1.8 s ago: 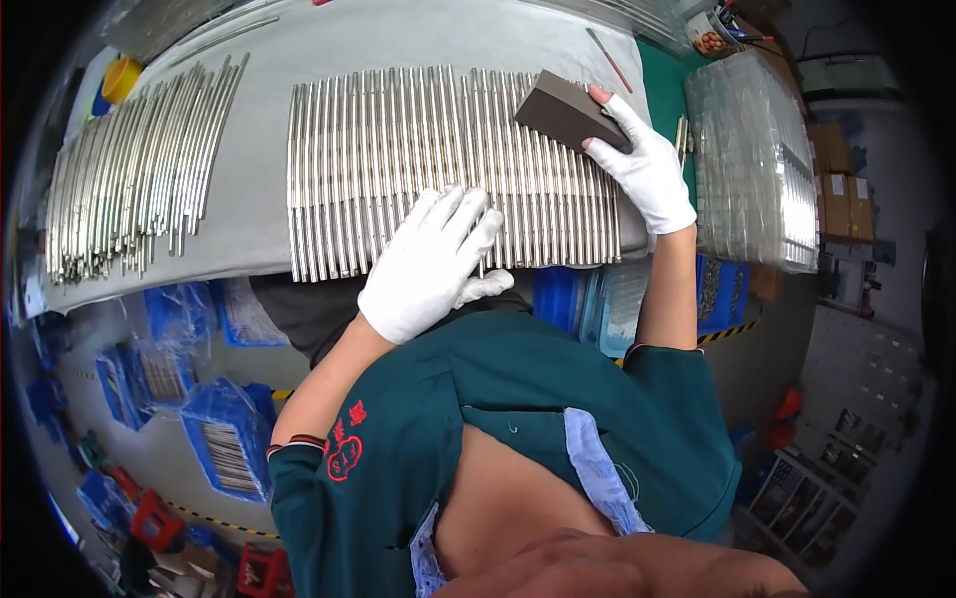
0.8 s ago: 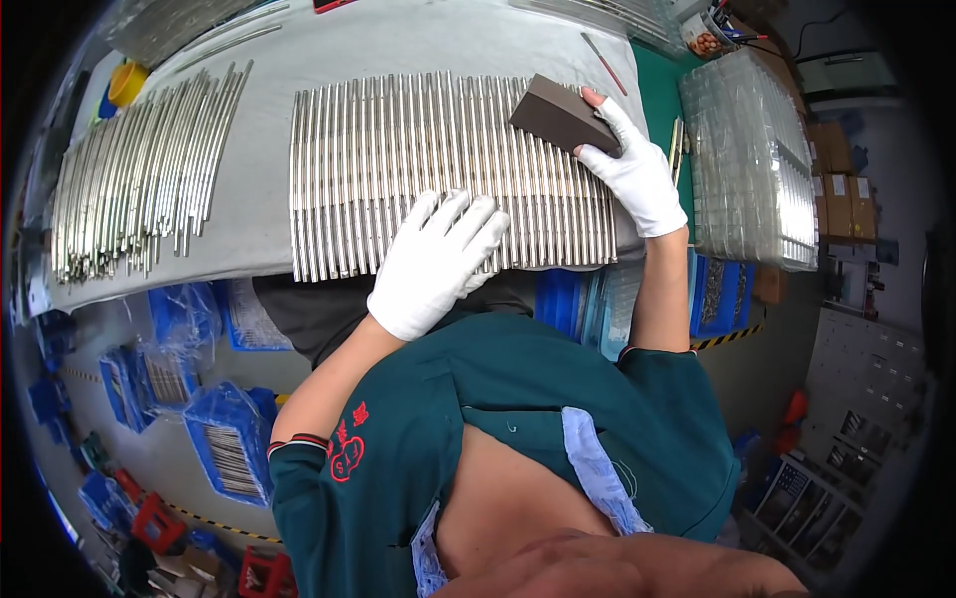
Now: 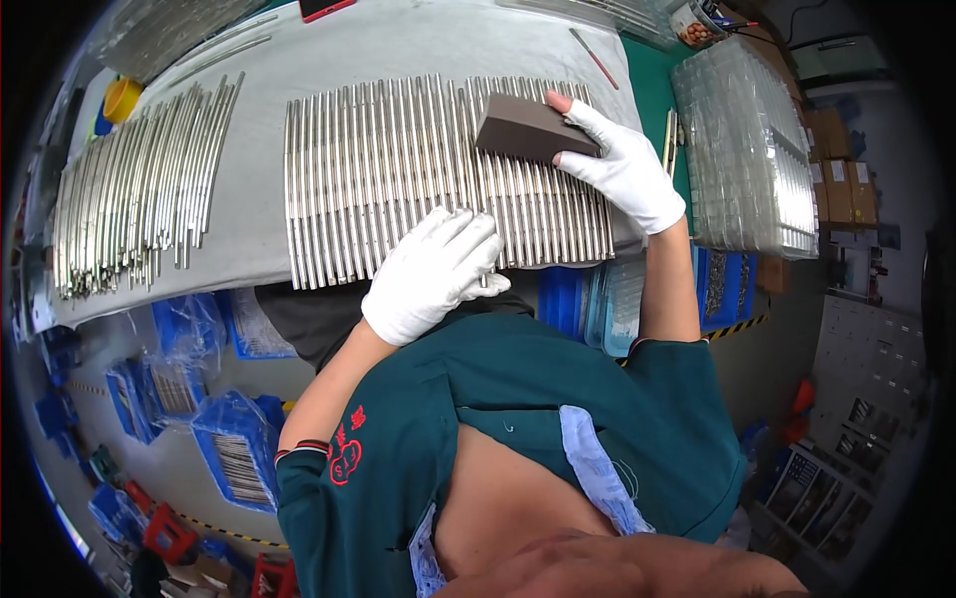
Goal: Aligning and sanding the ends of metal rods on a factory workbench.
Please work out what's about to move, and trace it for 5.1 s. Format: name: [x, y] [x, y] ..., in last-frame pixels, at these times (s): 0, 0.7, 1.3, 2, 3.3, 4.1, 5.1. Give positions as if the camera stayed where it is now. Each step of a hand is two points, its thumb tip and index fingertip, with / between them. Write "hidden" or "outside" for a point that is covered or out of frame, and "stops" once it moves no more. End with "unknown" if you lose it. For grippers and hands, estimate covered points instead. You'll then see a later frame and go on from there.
dark sanding block: [533, 130] [526, 121] [504, 122] [607, 46] [625, 72] [639, 77] [656, 91]
left hand: [497, 288]/[498, 238] [497, 281]/[492, 234] [497, 272]/[488, 236] [469, 238]/[457, 187] [257, 142]/[264, 126] [262, 142]/[263, 129] [430, 80]/[428, 64]
right hand: [556, 158]/[544, 98] [545, 144]/[521, 86] [531, 141]/[501, 91] [598, 71]/[650, 45] [617, 91]/[664, 69] [620, 107]/[685, 85] [624, 123]/[709, 114]

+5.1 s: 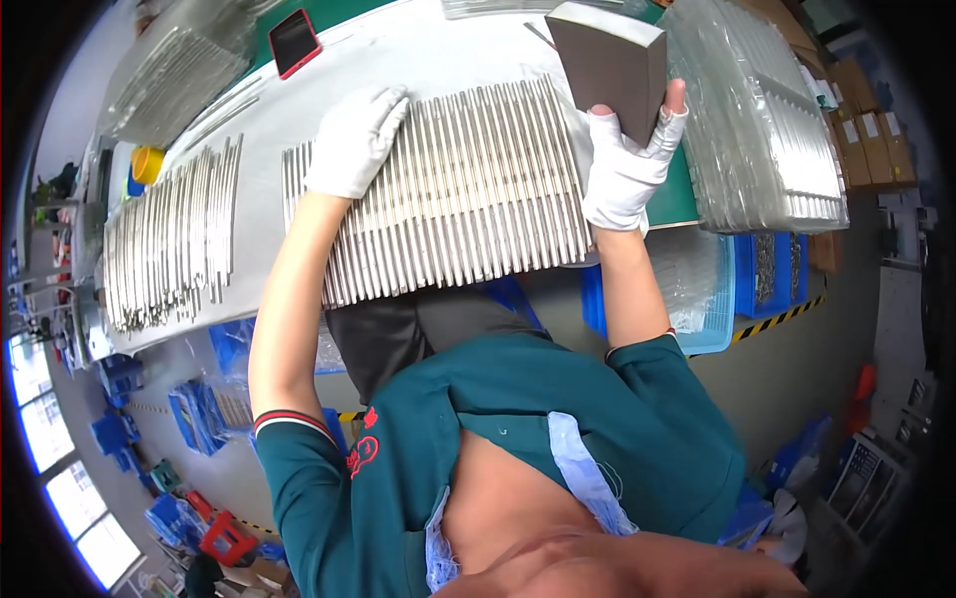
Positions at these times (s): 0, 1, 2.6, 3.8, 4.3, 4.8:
dark sanding block: [609, 67] [572, 58] [597, 55] [524, 89] [460, 185] [486, 171]
left hand: [398, 110]/[397, 95] [396, 258]/[383, 214] [362, 302]/[319, 254] [483, 276]/[487, 224] [498, 285]/[490, 241] [501, 289]/[491, 242]
right hand: [587, 110]/[673, 77] [578, 92]/[634, 50] [596, 79]/[649, 50] [546, 121]/[574, 63] [505, 201]/[473, 158] [531, 191]/[501, 149]

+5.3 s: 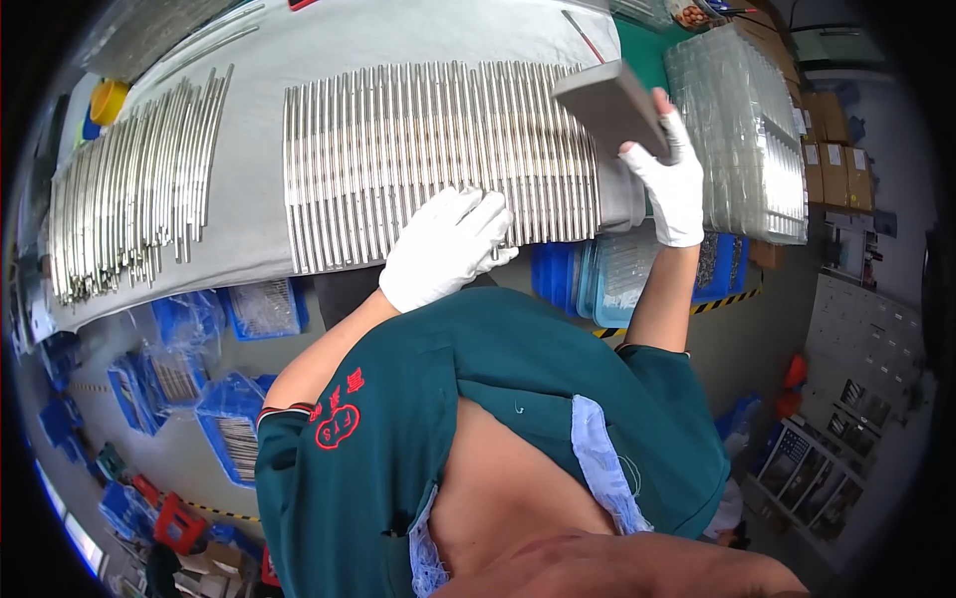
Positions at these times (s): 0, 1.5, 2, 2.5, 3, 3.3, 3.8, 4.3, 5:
dark sanding block: [612, 111] [515, 5] [515, 5] [515, 5] [515, 5] [515, 5] [515, 5] [515, 5] [526, 5]
left hand: [505, 256]/[505, 212] [524, 246]/[514, 190] [514, 253]/[498, 216] [310, 199]/[289, 175] [296, 176]/[296, 166] [293, 180]/[291, 167] [291, 189]/[288, 177] stops
right hand: [619, 143]/[644, 94] [523, 104]/[525, 45] [500, 185]/[498, 128] [442, 210]/[431, 145] [415, 219]/[397, 157] [414, 234]/[391, 172] [430, 264]/[408, 194] [440, 244]/[417, 171] [550, 23]/outside

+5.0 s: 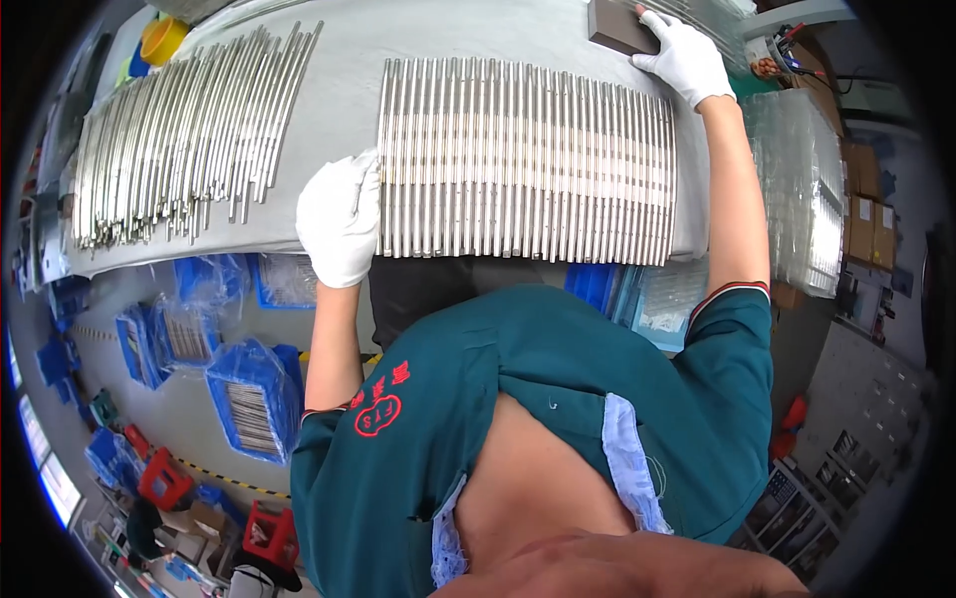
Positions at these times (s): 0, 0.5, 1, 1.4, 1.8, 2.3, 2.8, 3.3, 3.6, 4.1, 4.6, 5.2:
dark sanding block: [623, 27] [623, 59] [604, 95] [719, 79] [716, 85] [709, 81] [683, 51] [669, 55] stops
pair of steel rods: [388, 157] [388, 157] [388, 157] [387, 158] [371, 156] [375, 157] [332, 162] stops
steel rod: hidden hidden hidden hidden hidden hidden [445, 155] [443, 160] [305, 151] [297, 169] stops
steel rod: hidden hidden hidden hidden hidden hidden hidden hidden hidden [463, 154] [418, 150] [291, 161]
left hand: [373, 169]/[375, 154] [380, 170]/[380, 154] [412, 247]/[379, 203] [439, 269]/[406, 208] [408, 264]/[374, 206] [428, 267]/[395, 201] [454, 261]/[443, 204] [432, 259]/[436, 222] [317, 226]/[308, 196] [464, 252]/[462, 215] [379, 234]/[385, 217] [333, 226]/[323, 205]
right hand: [640, 49]/[641, 7] [661, 83]/[665, 44] [624, 129]/[636, 76] [708, 101]/[749, 93] [705, 106]/[745, 101] [701, 104]/[740, 96] [679, 76]/[708, 52] [634, 121]/[676, 76] [561, 184]/[576, 119] [518, 119]/[505, 78] [492, 85]/[481, 50] [544, 170]/[534, 120]

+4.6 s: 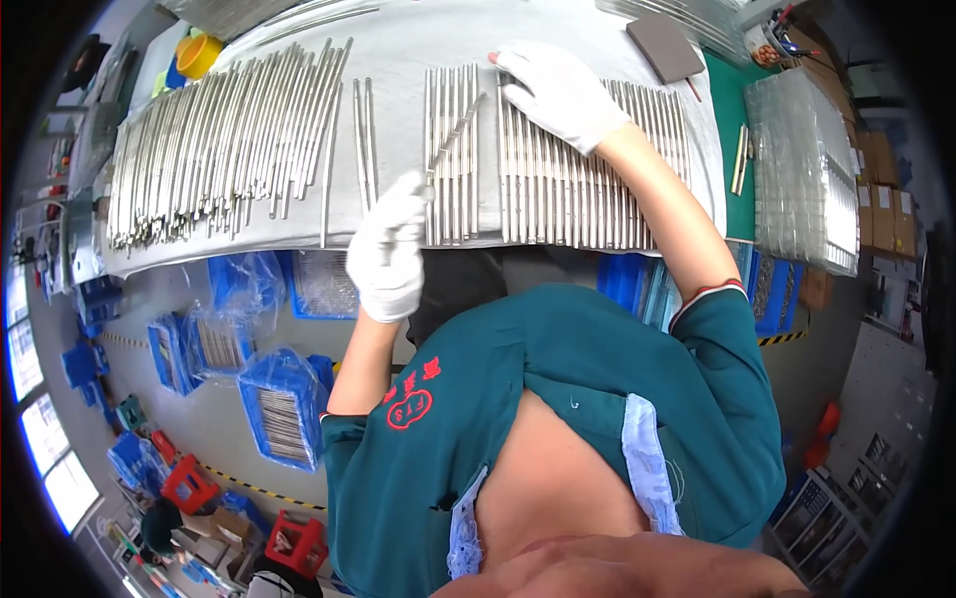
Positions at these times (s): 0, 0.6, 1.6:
steel rod: [444, 147] [327, 164] [326, 164]
left hand: [411, 225]/[415, 208] [367, 225]/[357, 205] [500, 232]/[513, 199]
right hand: [507, 90]/[495, 59] [562, 165]/[549, 119] [518, 77]/[513, 67]

